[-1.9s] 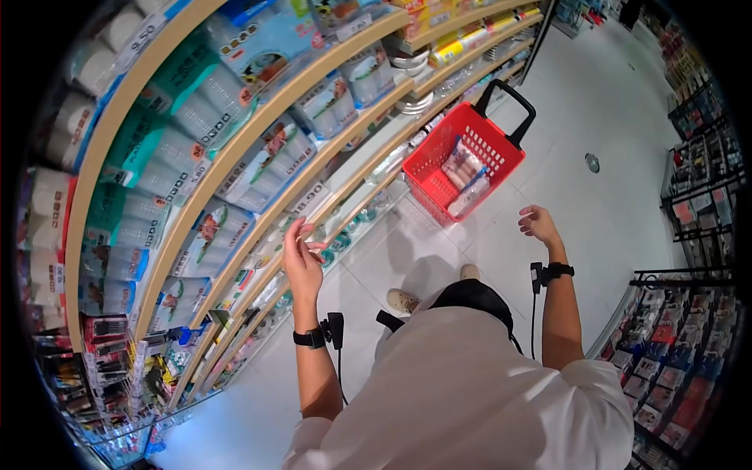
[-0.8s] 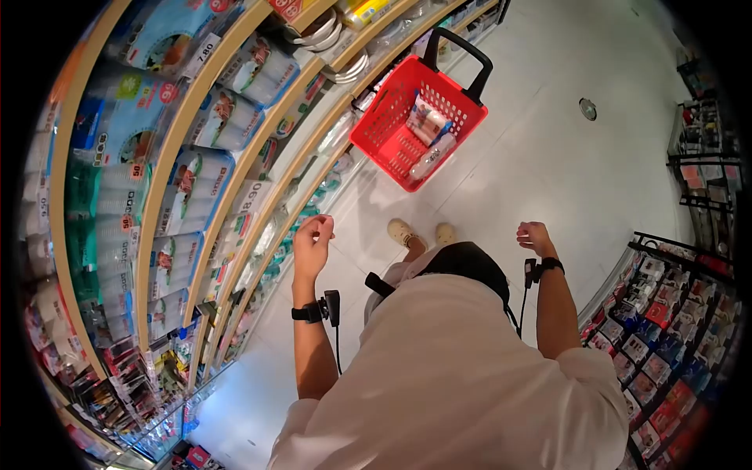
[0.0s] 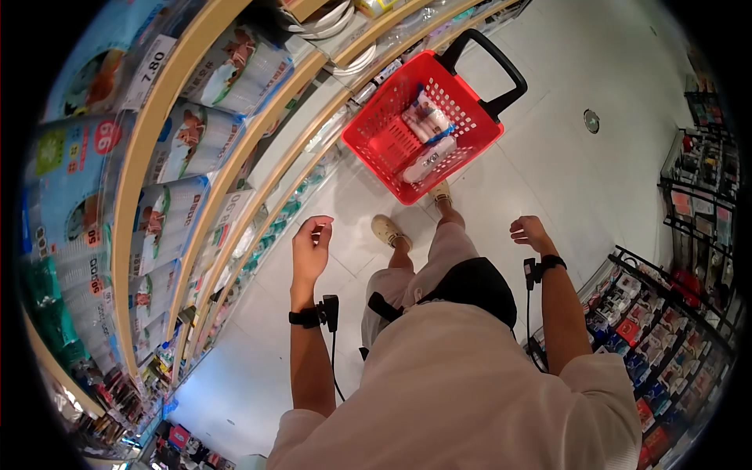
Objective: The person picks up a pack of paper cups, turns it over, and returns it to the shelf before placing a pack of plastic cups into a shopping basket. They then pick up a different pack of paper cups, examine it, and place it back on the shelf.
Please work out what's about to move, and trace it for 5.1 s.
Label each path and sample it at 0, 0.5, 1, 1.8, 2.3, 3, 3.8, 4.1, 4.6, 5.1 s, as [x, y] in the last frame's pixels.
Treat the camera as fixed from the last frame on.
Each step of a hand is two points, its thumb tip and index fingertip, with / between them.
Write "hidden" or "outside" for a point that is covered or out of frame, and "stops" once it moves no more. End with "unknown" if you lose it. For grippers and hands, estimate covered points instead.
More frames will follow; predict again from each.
large blue and white pack of paper cups: [427, 117] [427, 117] [427, 117] [425, 121] [426, 119] [440, 123] [375, 192] [352, 167] [352, 182] [325, 186]
left hand: [328, 226]/[330, 221] [375, 189]/[379, 187] [396, 184]/[395, 184] [421, 183]/[422, 183] [410, 181]/[412, 180] [346, 237]/[344, 229] [319, 279]/[314, 247] [330, 296]/[294, 255] [291, 313]/[309, 263] [256, 318]/[275, 270]
right hand: [519, 220]/[512, 225] [474, 154]/[473, 157] [437, 122]/[439, 122] [432, 125]/[431, 121] [430, 118]/[432, 120] [473, 122]/[480, 128] [495, 191]/[482, 171] [455, 154]/[432, 113] [493, 180]/[436, 126] [476, 135]/[419, 134]

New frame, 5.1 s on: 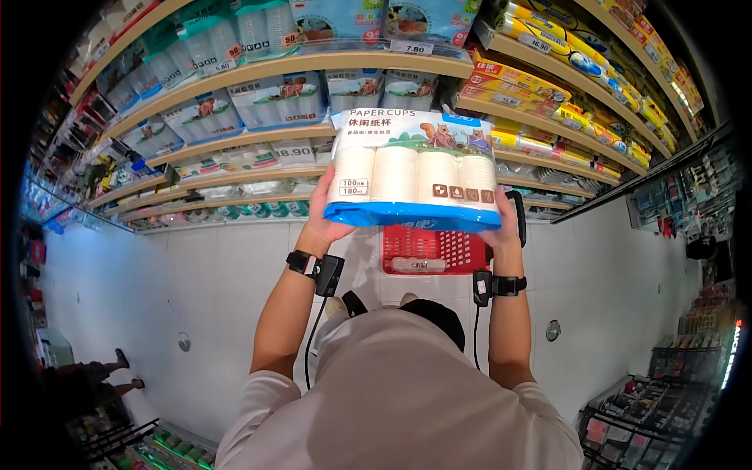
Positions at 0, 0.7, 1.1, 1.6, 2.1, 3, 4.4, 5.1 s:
large blue and white pack of paper cups: [414, 167] [419, 171] [420, 171] [391, 180] [377, 183] [409, 190] [473, 171] [527, 210]
left hand: [332, 165]/[369, 162] [364, 211]/[361, 179] [364, 222]/[360, 183] [343, 226]/[341, 197] [322, 202]/[336, 196] [344, 173]/[373, 174] [402, 187]/[399, 156] [479, 236]/[476, 187]
right hand: [498, 188]/[473, 178] [473, 199]/[477, 173] [472, 205]/[478, 178] [447, 199]/[450, 178] [449, 187]/[438, 177] [477, 182]/[458, 183] [529, 219]/[507, 199] [586, 226]/[572, 212]

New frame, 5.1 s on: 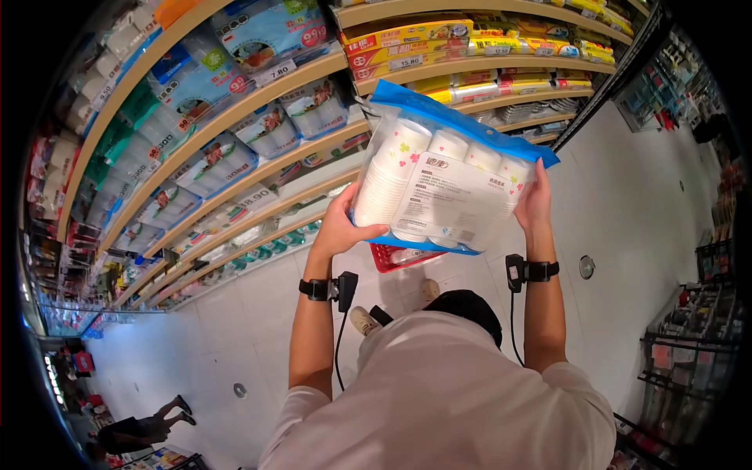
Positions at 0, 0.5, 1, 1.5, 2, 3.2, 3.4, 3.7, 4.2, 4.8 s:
large blue and white pack of paper cups: [447, 174] [443, 152] [436, 151] [433, 141] [393, 167] [222, 329] [214, 323] [197, 299] [181, 259] [148, 272]
left hand: [388, 229]/[375, 177] [380, 187]/[381, 172] [363, 158]/[375, 167] [371, 181]/[372, 171] [349, 228]/[336, 197] [244, 351]/[228, 319] [211, 349]/[210, 322] [181, 348]/[186, 321] [172, 308]/[166, 282] [135, 285]/[140, 268]
right hand: [539, 159]/[515, 150] [531, 151]/[508, 149] [505, 148]/[486, 146] [511, 151]/[500, 132] [473, 175]/[456, 160] [263, 382]/[246, 347] [255, 329]/[253, 306] [246, 276]/[244, 269] [219, 265]/[224, 233] [160, 279]/[168, 247]

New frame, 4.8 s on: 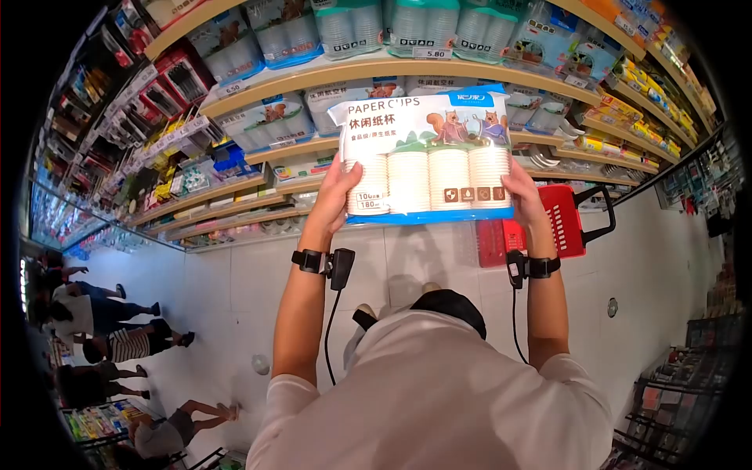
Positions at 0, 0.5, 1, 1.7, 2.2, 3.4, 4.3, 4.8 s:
large blue and white pack of paper cups: [425, 155] [391, 190] [372, 206] [371, 180] [469, 128] hidden hidden hidden
left hand: [360, 163]/[361, 147] [323, 167]/[343, 166] [295, 183]/[311, 167] [287, 146]/[297, 142] [375, 69]/[384, 60] unknown
right hand: [505, 173]/[494, 145] [483, 184]/[468, 162] [439, 209]/[452, 184] [439, 208]/[458, 176] [526, 173]/[552, 146] unknown

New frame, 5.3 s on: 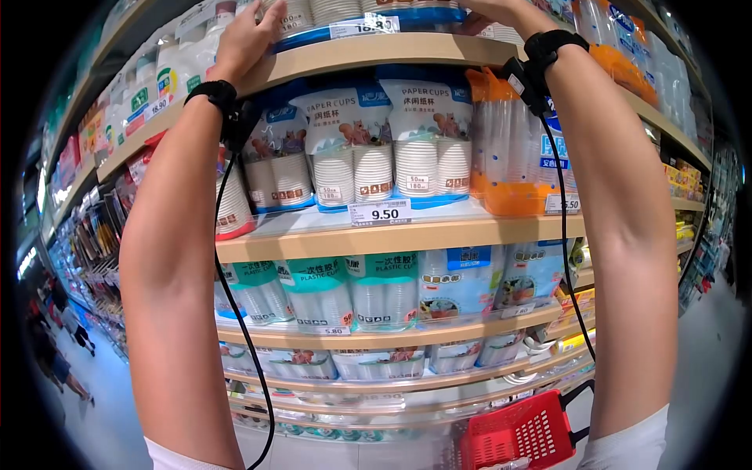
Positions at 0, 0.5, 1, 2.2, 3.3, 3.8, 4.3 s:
large blue and white pack of paper cups: [367, 11] [362, 6] outside outside outside outside outside
left hand: [277, 7]/[256, 2] outside [290, 4]/[271, 3] outside outside outside [357, 23]/outside
right hand: outside outside outside outside/[435, 6] outside outside [408, 3]/outside

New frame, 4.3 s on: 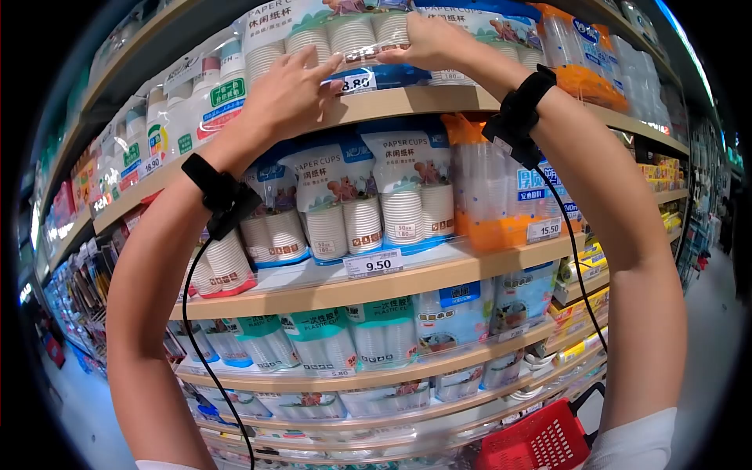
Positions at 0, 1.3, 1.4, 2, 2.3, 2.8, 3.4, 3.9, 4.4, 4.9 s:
large blue and white pack of paper cups: [331, 33] [329, 34] [330, 31] [163, 28] hidden hidden hidden hidden hidden hidden
left hand: [336, 84]/[339, 52] [276, 79]/[264, 50] [279, 78]/[263, 47] [239, 350]/[170, 239] outside outside outside outside outside outside
right hand: [382, 57]/[416, 31] [394, 51]/[406, 13] [395, 55]/[404, 14] [471, 296]/[480, 218] outside outside outside outside outside outside

